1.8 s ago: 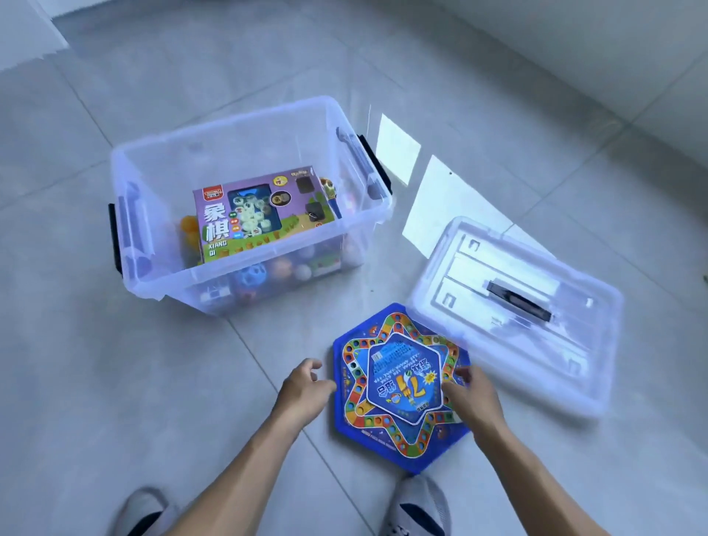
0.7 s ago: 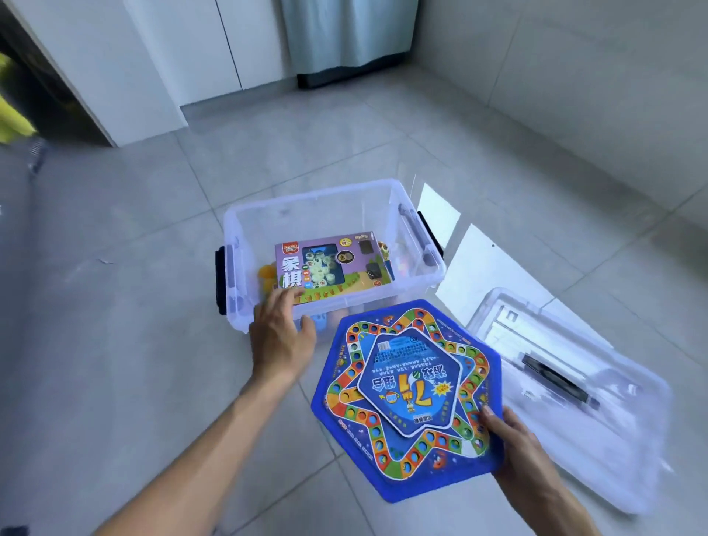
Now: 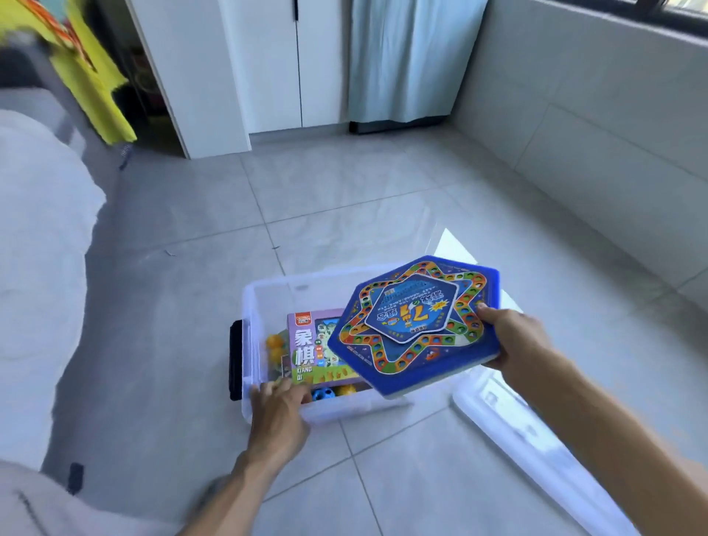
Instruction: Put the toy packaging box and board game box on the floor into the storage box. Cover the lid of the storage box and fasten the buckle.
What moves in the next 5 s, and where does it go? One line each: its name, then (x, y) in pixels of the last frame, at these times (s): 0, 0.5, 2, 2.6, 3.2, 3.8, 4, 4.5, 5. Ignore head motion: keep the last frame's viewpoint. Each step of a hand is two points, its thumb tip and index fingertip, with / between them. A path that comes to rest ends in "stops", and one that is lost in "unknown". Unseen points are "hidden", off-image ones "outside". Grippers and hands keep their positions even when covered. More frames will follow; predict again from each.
blue hexagonal board game box: (415, 320) (343, 351) (381, 350) stops
clear plastic storage box: (343, 345) (340, 355) (389, 351) stops
clear lid with black handle: (542, 453) (542, 453) (542, 453) (594, 448) (496, 361) (404, 351) (396, 349) (391, 345) (398, 334)
left hand: (305, 424)/(311, 409) (246, 409)/(225, 364) (450, 390)/(441, 378) (453, 390)/(444, 373) (340, 357)/(348, 357) (292, 364)/(284, 348) (287, 360)/(280, 348) (281, 357)/(280, 350) (289, 354)/(283, 345)
right hand: (473, 308)/(480, 317) (381, 348)/(381, 355) (531, 474)/(522, 452) (546, 432)/(549, 432) (467, 402)/(469, 389) (370, 416)/(369, 400) (364, 424)/(363, 403) (412, 379)/(426, 363) (466, 376)/(485, 360)

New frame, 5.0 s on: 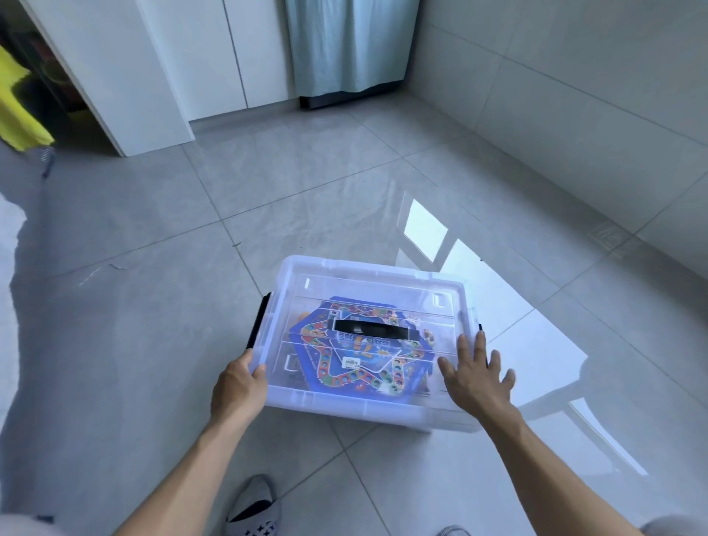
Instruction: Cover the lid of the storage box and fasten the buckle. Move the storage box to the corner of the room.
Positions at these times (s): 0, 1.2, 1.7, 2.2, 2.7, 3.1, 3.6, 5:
blue hexagonal board game box: (361, 346) (361, 346) (361, 346) (361, 346) (361, 346) (362, 338) (388, 294) (437, 21)
clear plastic storage box: (367, 349) (367, 349) (367, 349) (367, 349) (367, 349) (373, 335) (400, 283) outside
clear lid with black handle: (368, 338) (368, 338) (368, 338) (368, 338) (368, 338) (376, 323) (407, 255) outside
left hand: (259, 364)/(253, 355) (272, 339)/(262, 327) (389, 382)/(375, 330) (391, 378)/(375, 328) (388, 380)/(378, 331) (288, 310)/(270, 318) (297, 231)/(296, 253) outside
right hand: (447, 357)/(464, 337) (367, 378)/(383, 334) (459, 343)/(475, 352) (469, 341)/(485, 346) (471, 339)/(486, 346) (466, 319)/(472, 337) (518, 259)/(516, 299) outside/(519, 3)

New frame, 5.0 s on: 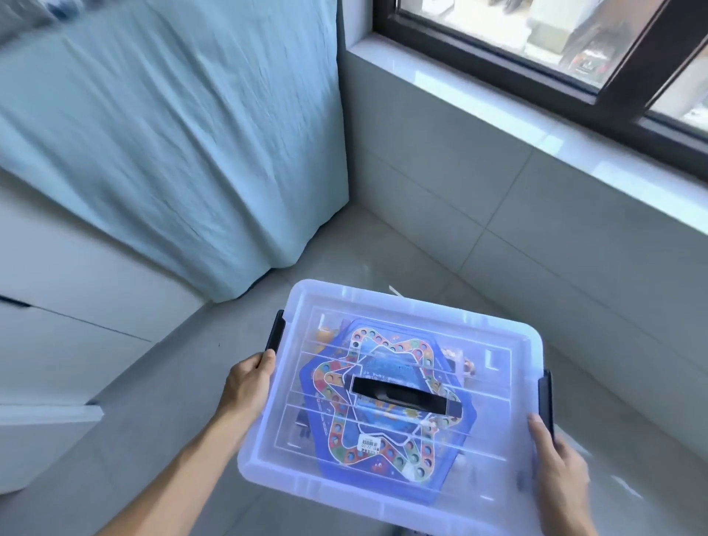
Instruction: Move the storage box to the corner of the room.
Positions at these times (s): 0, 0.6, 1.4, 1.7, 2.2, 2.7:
blue hexagonal board game box: (387, 407) (353, 257) (364, 261) (366, 260) (363, 238) (361, 232)
clear plastic storage box: (398, 409) (352, 243) (363, 258) (366, 257) (365, 235) (363, 229)
clear lid with black handle: (398, 403) (345, 229) (361, 251) (365, 250) (363, 229) (361, 223)
left hand: (270, 350)/(274, 377) (292, 222)/(301, 210) (338, 259)/(344, 238) (339, 278)/(347, 259) (339, 251)/(348, 235) (337, 243)/(346, 228)
right hand: (533, 410)/(533, 461) (423, 263)/(420, 278) (400, 278)/(420, 265) (375, 312)/(377, 293) (374, 282)/(375, 268) (372, 275)/(373, 260)

